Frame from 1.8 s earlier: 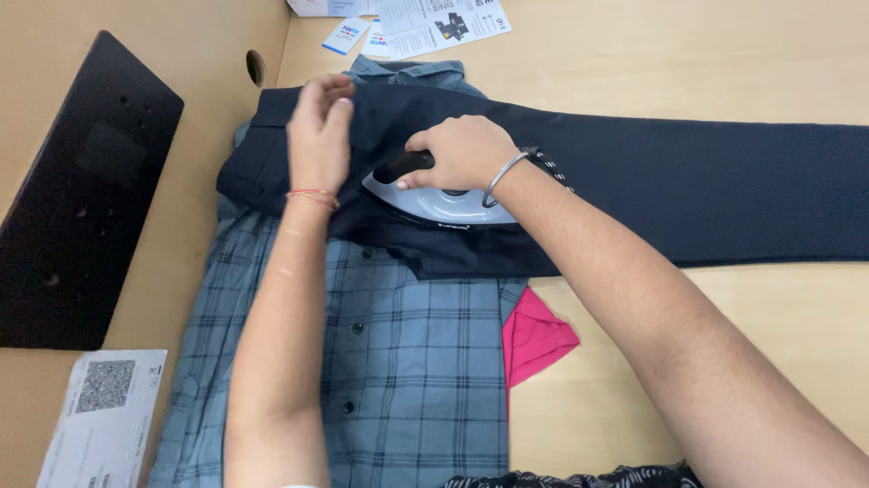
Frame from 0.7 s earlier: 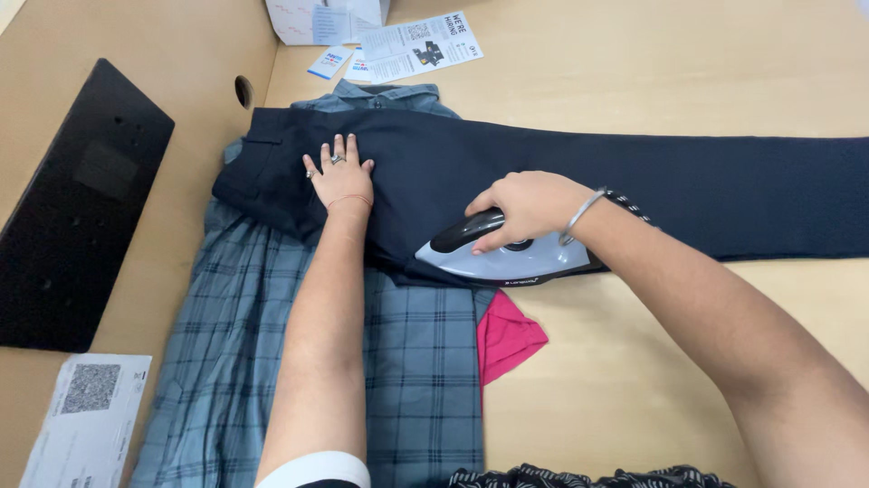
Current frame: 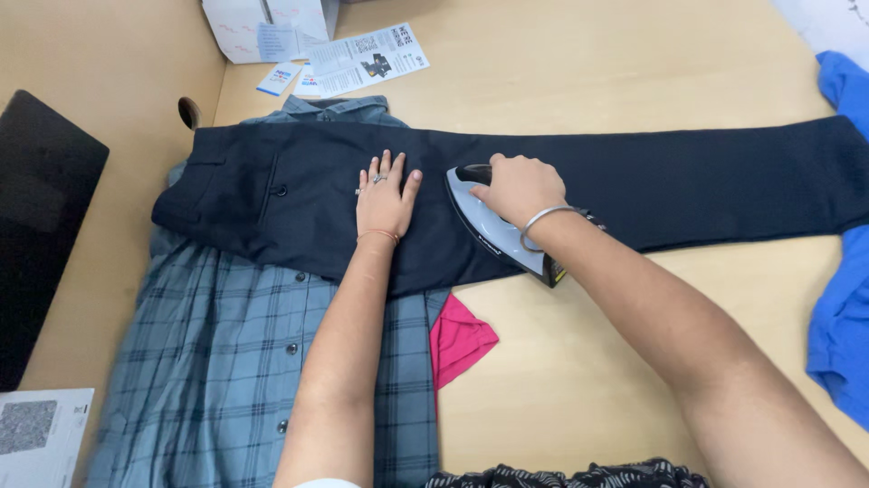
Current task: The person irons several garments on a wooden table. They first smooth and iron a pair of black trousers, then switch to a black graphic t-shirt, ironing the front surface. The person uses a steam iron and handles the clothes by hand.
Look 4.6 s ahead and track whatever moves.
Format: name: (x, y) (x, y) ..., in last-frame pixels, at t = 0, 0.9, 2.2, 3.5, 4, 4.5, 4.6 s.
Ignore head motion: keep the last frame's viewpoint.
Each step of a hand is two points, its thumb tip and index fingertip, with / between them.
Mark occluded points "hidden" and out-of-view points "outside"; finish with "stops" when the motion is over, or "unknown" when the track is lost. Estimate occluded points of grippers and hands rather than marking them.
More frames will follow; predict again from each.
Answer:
grey and black steam iron: (500, 225) (536, 240) (583, 196) (619, 184) (658, 186) (831, 183) (839, 184)
left hand: (417, 172)/(402, 152) (474, 159)/(473, 139) (513, 181)/(505, 152) (547, 165)/(536, 135) stops
right hand: (468, 195)/(496, 180) (499, 188)/(492, 163) (541, 147)/(543, 124) (585, 138)/(588, 113) (627, 139)/(626, 113) (824, 135)/(824, 108) (838, 137)/(840, 110)

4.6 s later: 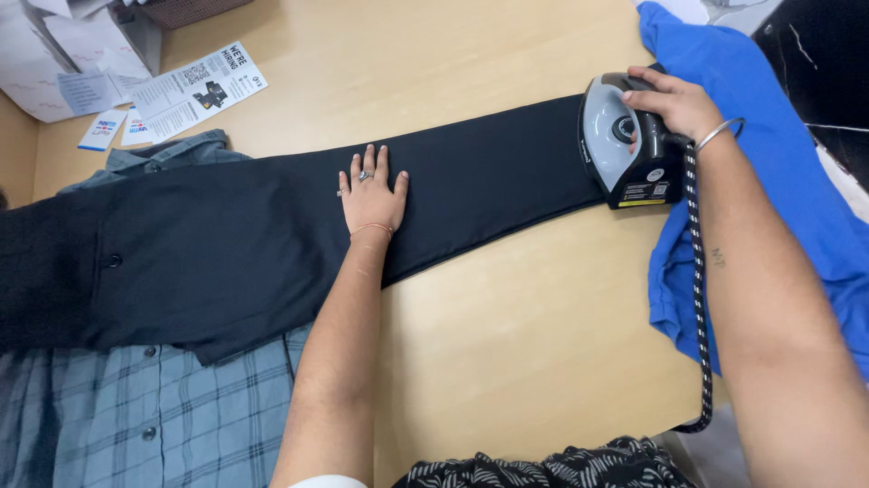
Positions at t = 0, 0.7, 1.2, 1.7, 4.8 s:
grey and black steam iron: (629, 141) (630, 105) (629, 111) (608, 90) (608, 90)
black trousers: (333, 225) (305, 233) (284, 224) (311, 230) outside
left hand: (403, 174)/(380, 145) (312, 204)/(284, 179) (319, 200)/(290, 175) (418, 195)/(394, 162) outside
right hand: (625, 100)/(625, 75) (580, 130)/(561, 97) (564, 126)/(574, 110) (373, 164)/(379, 151) (108, 198)/(105, 200)

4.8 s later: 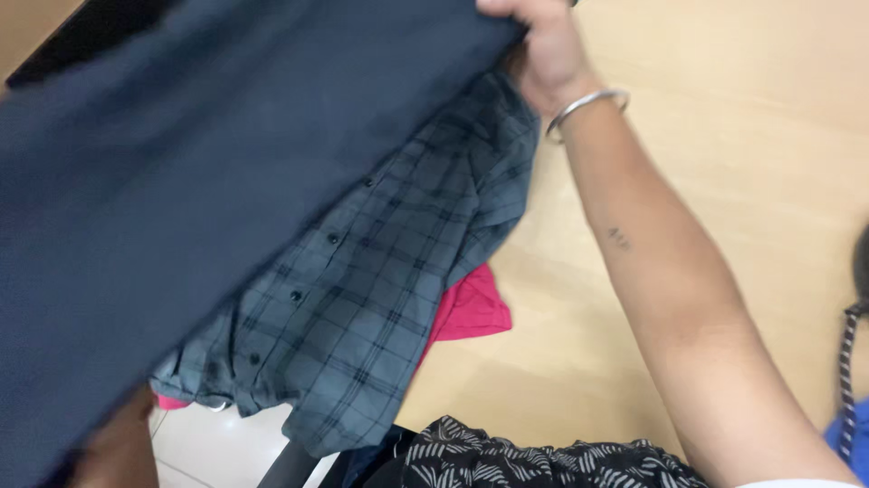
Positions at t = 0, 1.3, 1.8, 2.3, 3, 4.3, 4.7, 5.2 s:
black trousers: (231, 176) (321, 163) (445, 148) stops
blue polo shirt: (850, 434) (850, 434) (850, 434) (850, 434) outside outside outside outside
left hand: (196, 263)/(221, 272) (371, 144)/(342, 112) (414, 173)/(398, 147) (755, 162)/(809, 102) outside outside outside outside
right hand: (467, 49)/(460, 49) (390, 149)/(421, 102) (425, 203)/(430, 164) (778, 171)/(797, 149) outside outside outside unknown

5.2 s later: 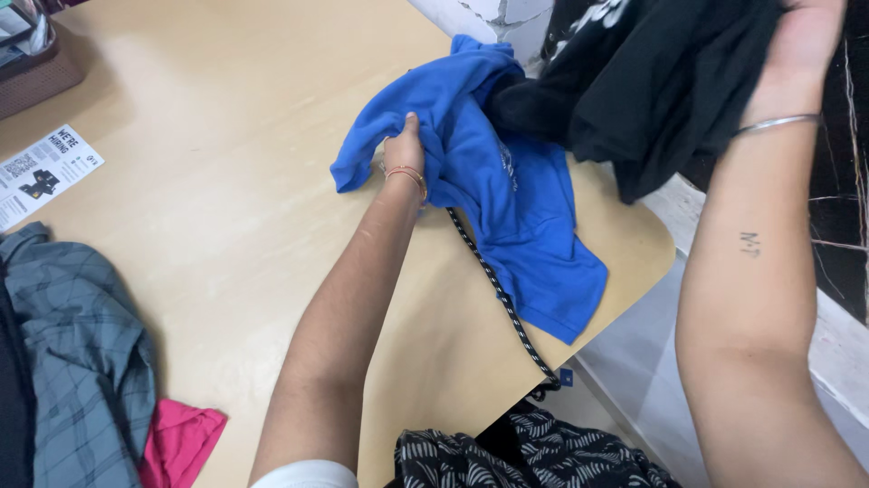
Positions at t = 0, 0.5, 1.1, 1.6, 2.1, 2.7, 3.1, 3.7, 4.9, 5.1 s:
blue polo shirt: (475, 163) (501, 184) (502, 131) (498, 120) (421, 61) (220, 222) (313, 216) (334, 278) hidden outside
black graphic t-shirt: (560, 147) (535, 72) (316, 276) (253, 266) (172, 320) stops
left hand: (414, 113)/(404, 135) (395, 117)/(420, 115) (90, 205)/(148, 200) (185, 222)/(174, 219) (317, 148)/(308, 132) (198, 184)/(198, 151) (224, 250)/(227, 205) (322, 213)/(305, 192) unknown

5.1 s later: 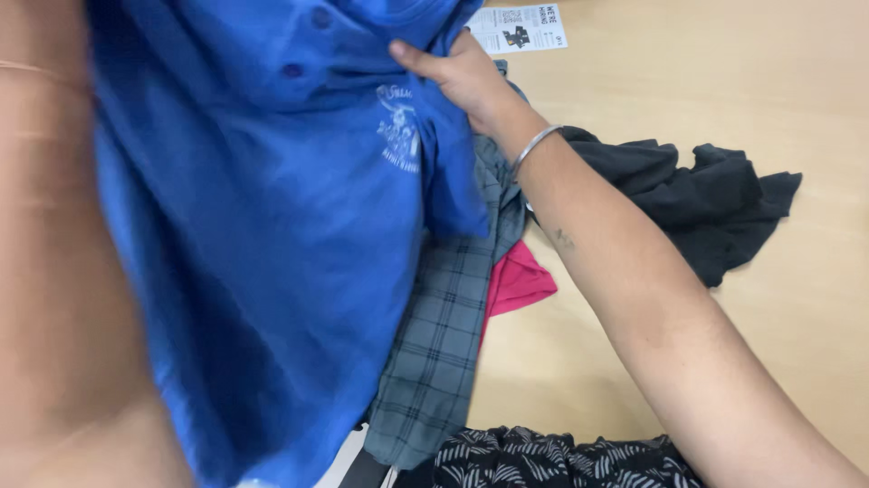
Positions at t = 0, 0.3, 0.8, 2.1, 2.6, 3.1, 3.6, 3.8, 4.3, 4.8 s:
blue polo shirt: (278, 203) (370, 224) (417, 136) stops
black graphic t-shirt: (686, 203) (686, 203) (666, 219) (659, 138) (593, 152) (651, 146) (664, 123) (668, 124) (701, 214) (673, 233)
left hand: (164, 29)/outside (407, 121)/(399, 69) (631, 196)/(622, 149) (590, 158)/(588, 153) (455, 152)/(449, 138) (628, 154)/(588, 126) (605, 120)/(596, 92) (581, 220)/(593, 185) (647, 210)/(652, 198) (549, 123)/(538, 98)
right hand: (400, 65)/(410, 30) (541, 113)/(559, 91) (663, 215)/(709, 182) (825, 123)/(821, 135) (746, 107)/(784, 90) (707, 149)/(750, 98) (733, 175)/(756, 159) (741, 219)/(759, 182) (781, 223)/(779, 214) (787, 166)/(813, 154)

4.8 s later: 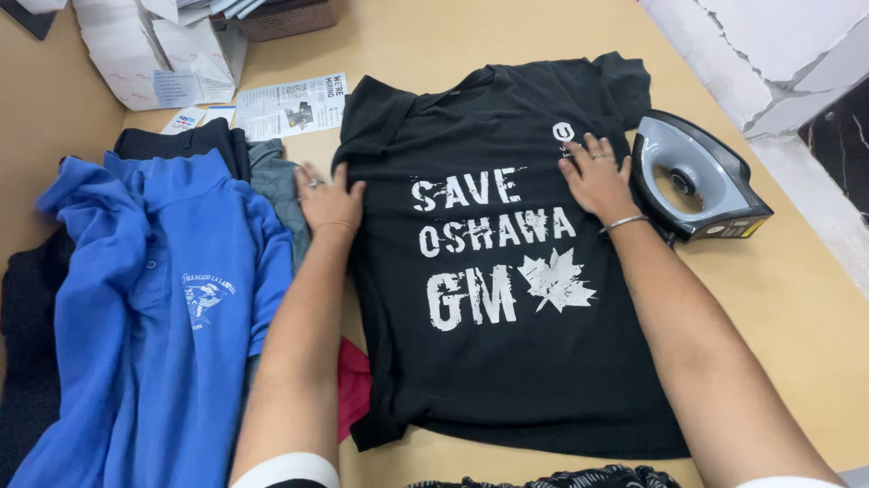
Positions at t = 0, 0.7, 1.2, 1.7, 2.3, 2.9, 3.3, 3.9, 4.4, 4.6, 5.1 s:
grey and black steam iron: (693, 179) (685, 144) (443, 244) (479, 183) (486, 145) (522, 195) (576, 132) (567, 251) (623, 225) (618, 257) (590, 209)
black graphic t-shirt: (502, 258) (500, 240) stops
left hand: (364, 186)/(346, 166) (408, 184)/(382, 162) (337, 198)/(333, 177) (399, 195)/(371, 173) (422, 169)/(403, 152) (417, 172)/(400, 151) (423, 171)/(401, 151) (409, 170)/(384, 150) (483, 213)/(471, 184) (480, 212)/(470, 184) (424, 199)/(405, 177)
right hand: (568, 161)/(583, 144) (652, 142)/(687, 133) (424, 224)/(429, 191) (459, 158)/(481, 135) (469, 121)/(500, 111) (500, 174)/(533, 164) (554, 97)/(589, 93) (525, 226)/(555, 208) (579, 195)/(610, 185) (573, 244)/(585, 212) (553, 190)/(576, 165)

